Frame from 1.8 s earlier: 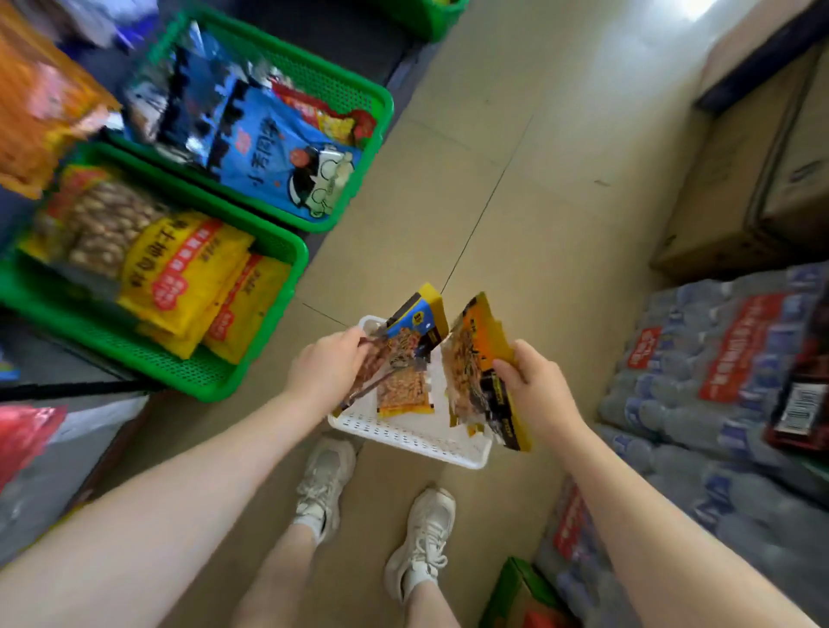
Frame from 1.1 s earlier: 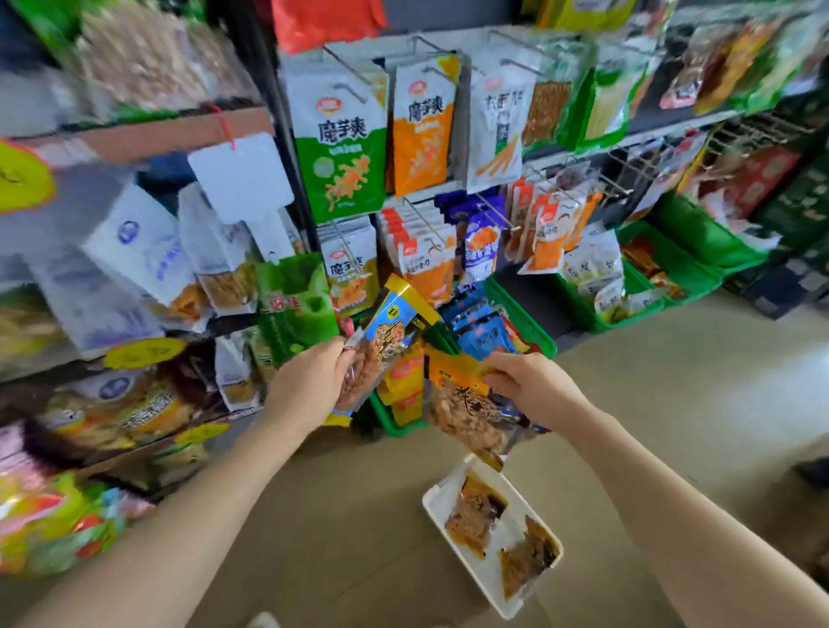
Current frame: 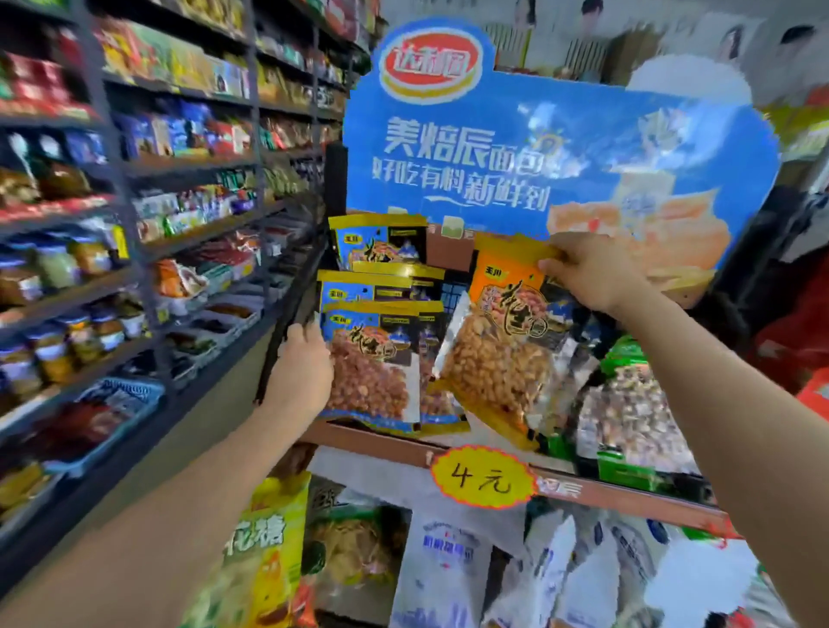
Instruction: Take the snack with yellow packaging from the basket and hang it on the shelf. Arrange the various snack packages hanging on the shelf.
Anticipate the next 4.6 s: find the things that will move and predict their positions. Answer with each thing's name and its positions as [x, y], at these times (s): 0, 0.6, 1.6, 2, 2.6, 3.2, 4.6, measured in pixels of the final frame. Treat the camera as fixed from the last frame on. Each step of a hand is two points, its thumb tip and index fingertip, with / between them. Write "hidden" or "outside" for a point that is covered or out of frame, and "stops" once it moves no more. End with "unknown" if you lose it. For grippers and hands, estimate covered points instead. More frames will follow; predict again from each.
blue peanut bag: [369, 365] [386, 364] hidden hidden hidden hidden [378, 381]
orange peanut bag: [505, 337] [481, 317] hidden hidden hidden hidden [487, 255]
left hand: [320, 356]/[310, 335] [419, 349]/[411, 357] outside outside outside outside outside
right hand: [538, 261]/[548, 268] [500, 301]/[510, 256] outside unknown

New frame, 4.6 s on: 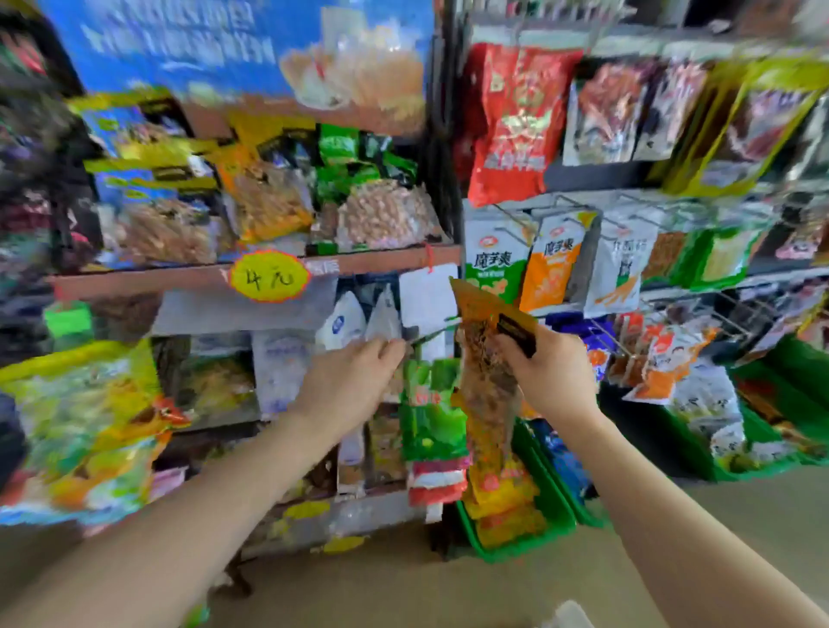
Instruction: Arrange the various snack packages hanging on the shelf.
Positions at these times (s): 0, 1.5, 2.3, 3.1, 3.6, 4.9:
blue peanut bag: [162, 227] [162, 227] [157, 230] [163, 239] [167, 243] [168, 248]
blue peanut bag: [145, 177] [145, 177] [145, 177] [170, 171] [229, 232] [224, 234]
blue peanut bag: [129, 119] [129, 119] [129, 119] [126, 119] [138, 136] [119, 104]
orange peanut bag: [490, 401] [229, 201] [263, 240] stops
orange peanut bag: [492, 356] [260, 125] [242, 173] [208, 153] stops
left hand: [358, 400]/[382, 365] [228, 202]/[196, 199] [197, 229]/[206, 207] [169, 202]/[151, 167] [122, 127]/[105, 95] [181, 206]/[175, 185]
right hand: [497, 333]/[516, 343] [274, 85]/[279, 85] [272, 154]/[276, 113] [183, 150]/[173, 142] [172, 116]/[175, 114] [214, 183]/[220, 192]

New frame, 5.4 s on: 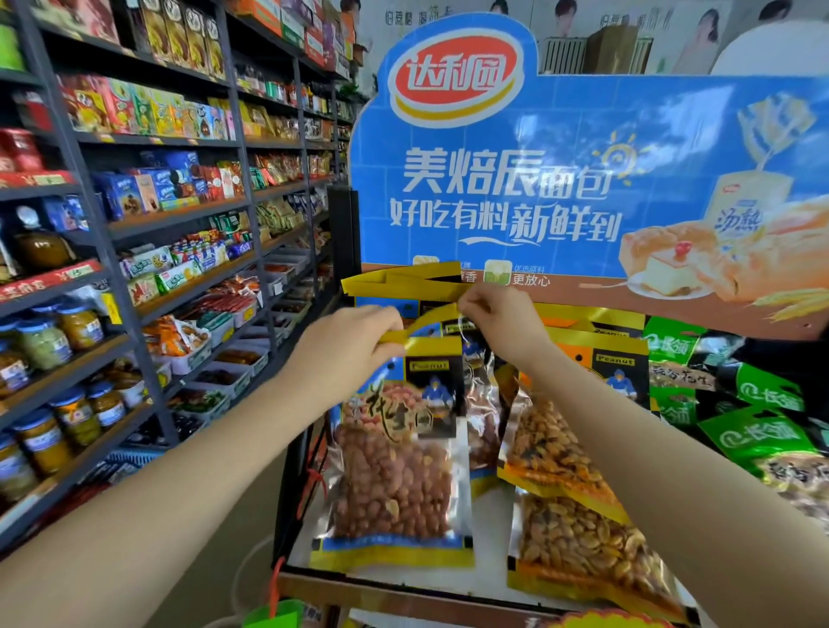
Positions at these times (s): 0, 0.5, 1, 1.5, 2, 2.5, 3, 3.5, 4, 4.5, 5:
blue peanut bag: [395, 453] [405, 436] [419, 432] [416, 433] [416, 433] [416, 433] [416, 433] [414, 441] [406, 435] [388, 463] [388, 463]
blue peanut bag: [460, 375] [453, 351] [434, 320] [413, 320] [413, 320] [413, 320] [413, 320] [433, 325] [433, 327] [396, 330] [396, 330]
blue peanut bag: [402, 291] [402, 291] [435, 289] [415, 287] [410, 283] [435, 281] [430, 291] [419, 299] stops
orange peanut bag: [563, 427] [563, 427] [563, 427] [563, 427] [563, 427] [563, 427] [563, 427] [563, 427] [563, 427] [576, 435] [606, 430]
left hand: [408, 336]/[399, 328] [409, 332]/[411, 287] [403, 339]/[405, 303] [347, 280]/[350, 279] [355, 255]/[363, 267] [401, 252]/[400, 249] [389, 290]/[387, 281] [421, 342]/[420, 300] [416, 338]/[422, 303] [488, 365]/[495, 325] [493, 361]/[509, 335]
right hand: [464, 297]/[459, 305] [466, 296]/[461, 306] [491, 301]/[492, 292] [503, 294]/[500, 278] [482, 270]/[475, 276] [490, 331]/[495, 342] [479, 324]/[471, 319] [445, 408]/[463, 401] [447, 409]/[461, 404] [611, 374]/[613, 358] [640, 378]/[648, 367]

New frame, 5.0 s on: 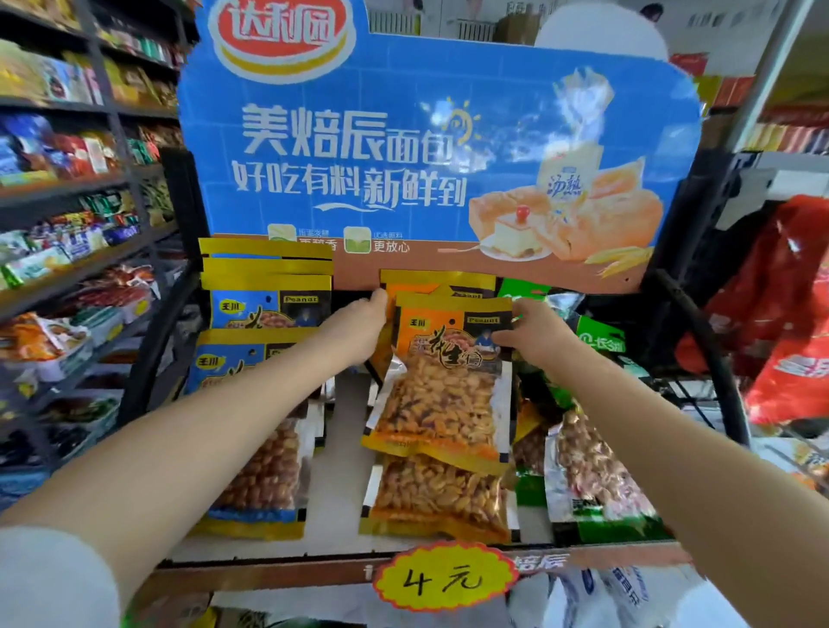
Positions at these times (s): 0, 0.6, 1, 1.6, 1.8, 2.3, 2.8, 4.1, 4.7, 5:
orange peanut bag: [437, 284] [452, 298] [449, 305] [423, 251] [397, 266] [366, 259] stops
orange peanut bag: [438, 492] [438, 492] [438, 492] [438, 492] [438, 492] [416, 340] [413, 315] [402, 327] [419, 280] [422, 288]
orange peanut bag: [443, 382] [458, 417] [450, 428] [419, 382] [411, 385] [393, 454] [390, 445] [404, 446] [417, 387] [404, 386]
left hand: [362, 330]/[379, 303] [408, 273]/[407, 272] [417, 286]/[418, 259] [398, 228]/[403, 209] [383, 259]/[390, 226] [397, 328]/[403, 316] [406, 287]/[410, 271] [385, 302]/[389, 292] [390, 264]/[391, 259] [400, 311]/[395, 277]
right hand: [492, 334]/[501, 325] [484, 354]/[497, 365] [477, 356]/[497, 346] [453, 331]/[465, 320] [452, 341]/[470, 316] [437, 396]/[459, 388] [432, 391]/[453, 397] [424, 373]/[446, 330] [457, 327]/[458, 329] [445, 330]/[455, 331]

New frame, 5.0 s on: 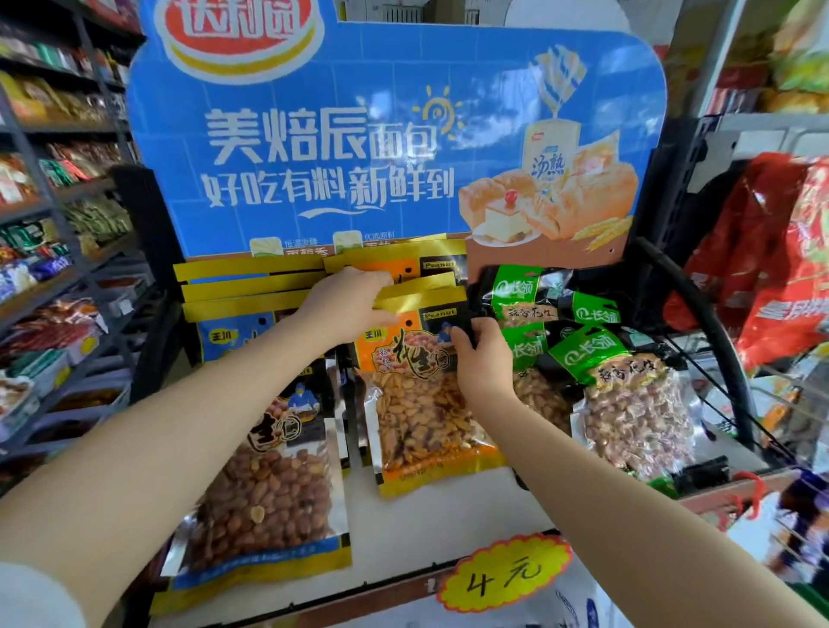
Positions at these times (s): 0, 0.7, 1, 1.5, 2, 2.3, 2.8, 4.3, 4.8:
orange peanut bag: [412, 262] [424, 253] [428, 252] [432, 253] [395, 264] stops
orange peanut bag: [421, 285] [420, 270] [424, 270] [424, 284] [395, 298] stops
orange peanut bag: [425, 388] [413, 365] [409, 375] [426, 398] [420, 398] [419, 399] [416, 420] stops
green and black peanut bag: [538, 388] [538, 388] [538, 388] [538, 388] [538, 388] [538, 388] [538, 388] [623, 398] [552, 424]
green and black peanut bag: [593, 311] [593, 311] [593, 311] [593, 311] [593, 311] [593, 311] [596, 308] [591, 305] [555, 288]
left hand: [404, 312]/[392, 277] [399, 296]/[395, 259] [399, 276]/[394, 239] [412, 279]/[412, 229] [421, 477]/[441, 361] [411, 479]/[443, 370] [505, 391]/[514, 341] [575, 323]/[570, 322] [511, 363]/[506, 343]
right hand: [452, 324]/[460, 324] [417, 445]/[400, 377] [422, 451]/[417, 352] [414, 387]/[482, 303] [471, 314]/[450, 310] [473, 314]/[459, 317] [615, 298]/[587, 292] [592, 290]/[621, 295] [570, 227]/[549, 215]

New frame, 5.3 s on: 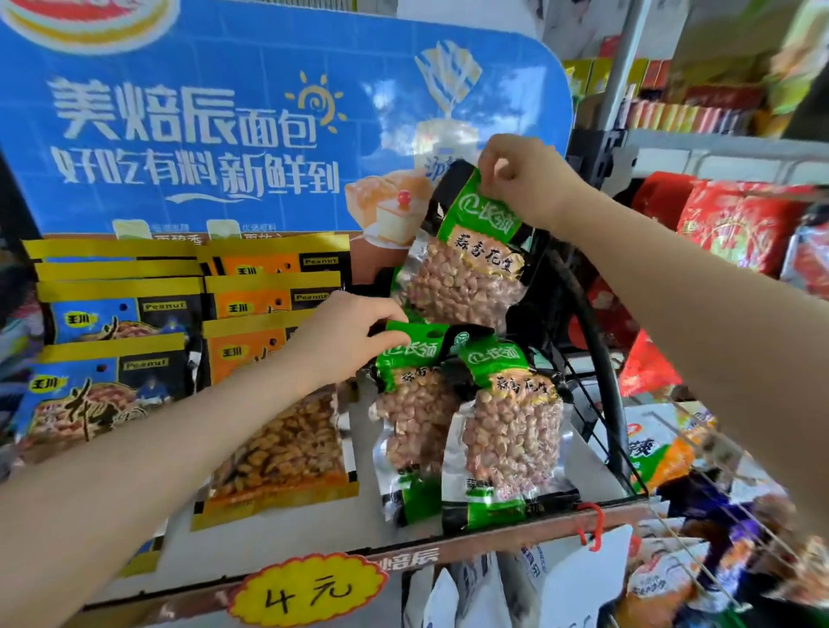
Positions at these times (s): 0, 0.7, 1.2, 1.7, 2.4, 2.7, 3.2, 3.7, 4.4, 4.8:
green and black peanut bag: [508, 434] [508, 434] [508, 434] [508, 434] [508, 434] [508, 434] [511, 442] [507, 387] [498, 418] [499, 428]
green and black peanut bag: [414, 417] [393, 408] [402, 437] [402, 437] [402, 437] [402, 437] [408, 437] [432, 410] [430, 438] [431, 456]
green and black peanut bag: [469, 253] [467, 227] [431, 298] [431, 297] [456, 301] [468, 297] [482, 295] [482, 295] [482, 295] [478, 315]
green and black peanut bag: [416, 298] [416, 298] [449, 303] [479, 308] [508, 304] [497, 290] [511, 291] stops
left hand: [411, 332]/[409, 319] [396, 323]/[403, 315] [407, 311]/[400, 309] [405, 301]/[375, 274] [413, 299]/[397, 280] [416, 298]/[415, 298] [402, 369]/[388, 366] [439, 299]/[437, 292] [418, 367]/[413, 382] [405, 362]/[413, 360]
right hand: [485, 184]/[485, 178] [494, 160]/[456, 163] [431, 265]/[417, 256] [477, 298]/[486, 309] [498, 251]/[494, 252] [504, 267]/[494, 272] [503, 361]/[538, 386] [506, 306]/[516, 320] [478, 334]/[491, 329] [484, 339]/[490, 349]

